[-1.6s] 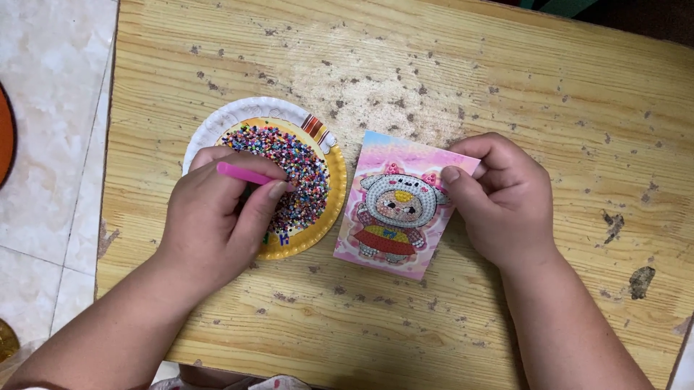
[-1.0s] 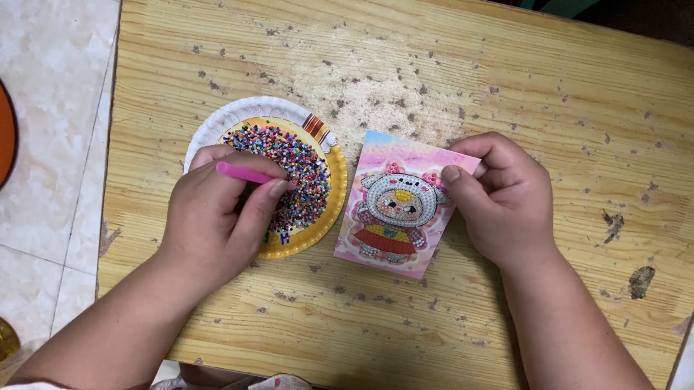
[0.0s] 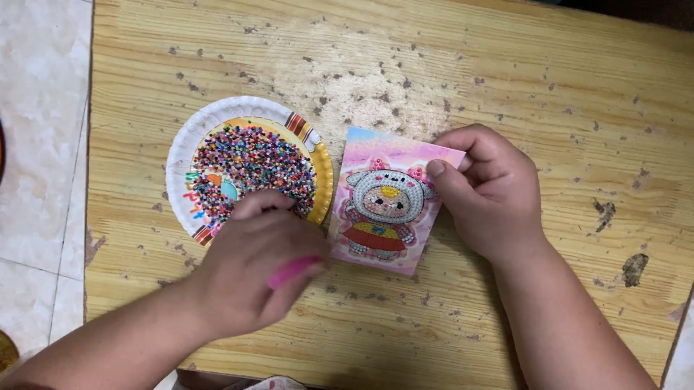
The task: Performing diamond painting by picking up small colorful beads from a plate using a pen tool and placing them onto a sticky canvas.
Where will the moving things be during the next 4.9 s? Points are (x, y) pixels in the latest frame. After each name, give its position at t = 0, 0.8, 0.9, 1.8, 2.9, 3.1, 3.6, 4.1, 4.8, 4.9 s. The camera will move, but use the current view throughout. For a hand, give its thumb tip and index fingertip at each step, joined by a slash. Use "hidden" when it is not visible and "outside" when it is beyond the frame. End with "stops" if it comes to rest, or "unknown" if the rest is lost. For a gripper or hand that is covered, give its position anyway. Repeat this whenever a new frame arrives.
pink diamond painting pen: (301, 268) (323, 286) (322, 286) (223, 184) (240, 184) (242, 184) (248, 218) (247, 205) stops
left hand: (316, 263)/(328, 258) (339, 279)/(345, 262) (339, 277)/(348, 262) (253, 188)/(257, 189) (268, 188)/(269, 184) (270, 190)/(271, 183) (278, 223)/(290, 218) (270, 207)/(270, 215) (264, 210)/(269, 223) (264, 209)/(267, 224)

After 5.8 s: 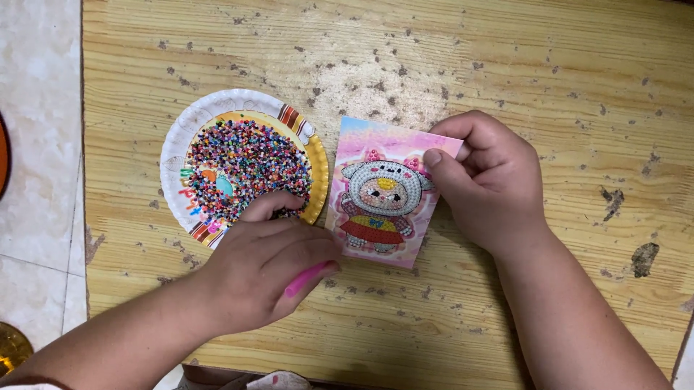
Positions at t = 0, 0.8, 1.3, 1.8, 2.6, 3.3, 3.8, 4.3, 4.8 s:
pink diamond painting pen: (311, 275) (313, 277) (314, 281) (311, 281) (214, 183) (259, 194) (261, 191) (260, 193) (268, 228)
left hand: (333, 267)/(338, 252) (333, 267)/(337, 252) (332, 274)/(339, 256) (332, 270)/(338, 255) (248, 184)/(253, 178) (286, 197)/(286, 184) (288, 192)/(287, 182) (286, 193)/(286, 185) (300, 230)/(311, 224)

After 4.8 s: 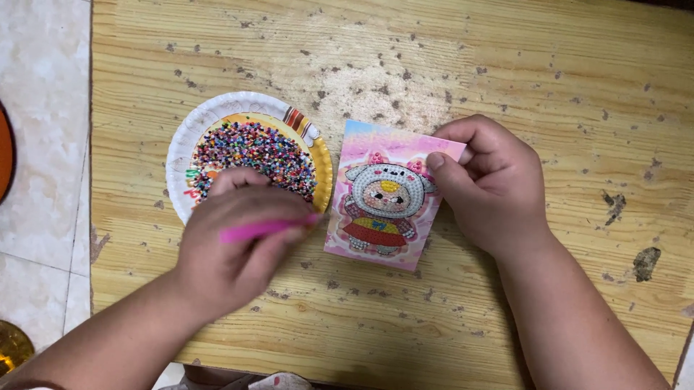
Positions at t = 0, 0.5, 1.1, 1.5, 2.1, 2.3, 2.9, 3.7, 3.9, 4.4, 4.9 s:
pink diamond painting pen: (271, 227) (312, 276) (315, 276) (247, 215) (234, 181) (241, 186) (246, 188) (243, 187) (241, 188) (245, 196) (244, 202)
left hand: (302, 231)/(313, 224) (337, 266)/(344, 253) (338, 263)/(346, 251) (281, 216)/(294, 207) (263, 182)/(269, 174) (275, 190)/(272, 183) (275, 191)/(273, 184) (276, 190)/(273, 183) (274, 189)/(271, 187) (271, 196)/(265, 208) (267, 199)/(260, 214)

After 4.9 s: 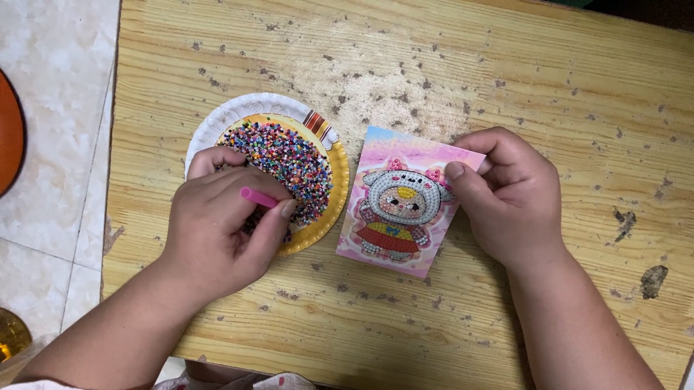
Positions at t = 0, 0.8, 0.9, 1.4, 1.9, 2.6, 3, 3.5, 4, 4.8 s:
pink diamond painting pen: (265, 200) (265, 201) (264, 201) (271, 213) (330, 283) (333, 281) (237, 190) (261, 184) (263, 186) (362, 301)
left hand: (286, 199)/(279, 213) (287, 198)/(280, 212) (286, 199)/(279, 213) (308, 221)/(315, 226) (352, 272)/(360, 258) (354, 269)/(364, 256) (266, 194)/(276, 194) (286, 201)/(282, 199) (288, 201)/(287, 198) (384, 298)/(398, 280)

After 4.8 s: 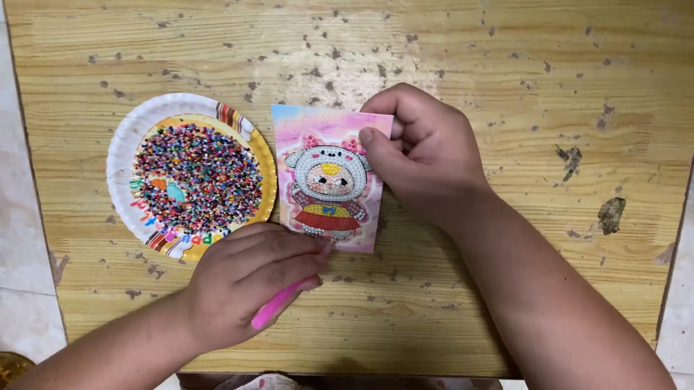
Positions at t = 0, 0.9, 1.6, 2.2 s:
pink diamond painting pen: (291, 290) (301, 286) (136, 173) (169, 189)
left hand: (315, 283)/(326, 263) (320, 277)/(332, 260) (170, 176)/(181, 171) (201, 187)/(207, 179)
right hand: (364, 134)/(359, 131) (364, 133)/(357, 129) (370, 131)/(366, 126) (374, 133)/(373, 123)

